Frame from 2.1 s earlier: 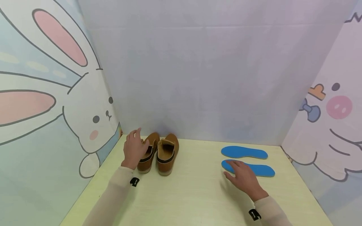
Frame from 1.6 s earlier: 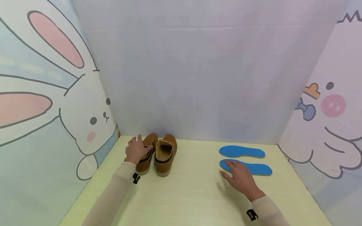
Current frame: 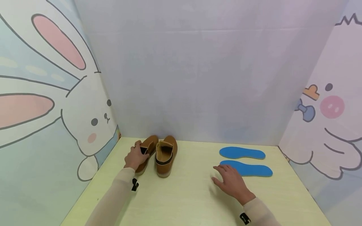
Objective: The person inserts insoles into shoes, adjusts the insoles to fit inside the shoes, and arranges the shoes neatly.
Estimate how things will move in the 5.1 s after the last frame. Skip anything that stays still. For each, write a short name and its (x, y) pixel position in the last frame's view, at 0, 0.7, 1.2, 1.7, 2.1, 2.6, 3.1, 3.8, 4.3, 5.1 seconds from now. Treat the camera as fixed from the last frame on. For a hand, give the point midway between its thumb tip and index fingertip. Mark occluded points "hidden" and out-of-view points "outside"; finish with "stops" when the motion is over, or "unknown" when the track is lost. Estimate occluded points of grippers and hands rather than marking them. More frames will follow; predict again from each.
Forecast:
brown leather shoe: (146, 154) (143, 137) (154, 126) (175, 127) (188, 133) (198, 148) (199, 155) (198, 160) (198, 161) (197, 164)
left hand: (142, 150) (138, 138) (147, 129) (169, 130) (185, 135) (196, 149) (196, 156) (197, 159) (198, 159) (191, 160)
right hand: (214, 176) (216, 174) (220, 174) (221, 173) (223, 174) (223, 175) (223, 176) (222, 176) (220, 177) (200, 171)

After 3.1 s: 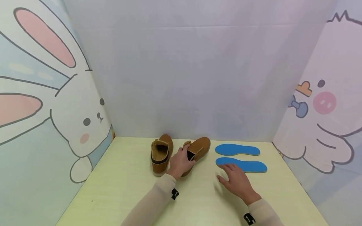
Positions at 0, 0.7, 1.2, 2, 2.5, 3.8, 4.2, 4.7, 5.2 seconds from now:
brown leather shoe: (195, 154) (194, 158) (194, 159) (193, 162) (195, 162) (199, 162) stops
right hand: (219, 173) (218, 174) (216, 174) (196, 169) (197, 168) (208, 168) stops

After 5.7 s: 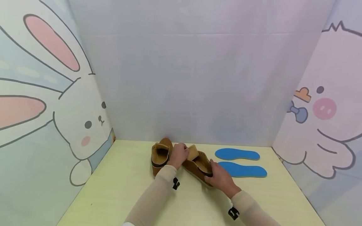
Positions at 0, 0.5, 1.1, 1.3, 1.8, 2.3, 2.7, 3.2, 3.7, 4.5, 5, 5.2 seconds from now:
left hand: (187, 154) (183, 155) (186, 157) (188, 159) (193, 164) (194, 166) stops
right hand: (209, 171) (209, 171) (209, 172) (209, 172) (209, 172) (210, 174) (208, 171) (203, 162) (208, 162) (208, 167) (210, 162) (209, 159)

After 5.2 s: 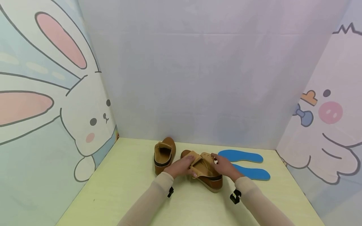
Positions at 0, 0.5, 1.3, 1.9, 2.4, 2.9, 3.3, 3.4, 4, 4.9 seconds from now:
blue insole: (246, 172) (246, 172) (241, 172) (242, 175) (243, 176) (240, 168) (234, 162) (228, 166) (219, 170) (209, 167)
right hand: (212, 160) (217, 155) (240, 174) (243, 178) (243, 178) (239, 172) (233, 168) (228, 170) (224, 171) (211, 169)

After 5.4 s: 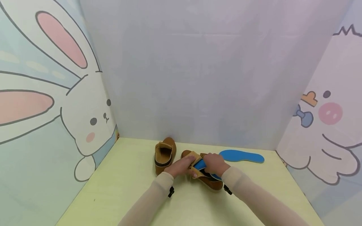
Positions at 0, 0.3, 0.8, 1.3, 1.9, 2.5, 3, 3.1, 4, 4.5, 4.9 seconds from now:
blue insole: (205, 168) (202, 167) (199, 166) stops
right hand: (207, 170) (205, 169) (202, 169) stops

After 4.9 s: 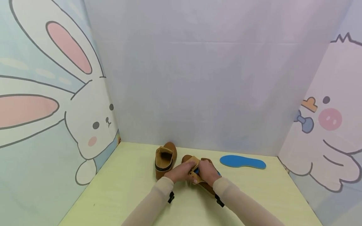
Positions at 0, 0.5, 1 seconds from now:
right hand: (200, 174) (202, 180) (206, 182)

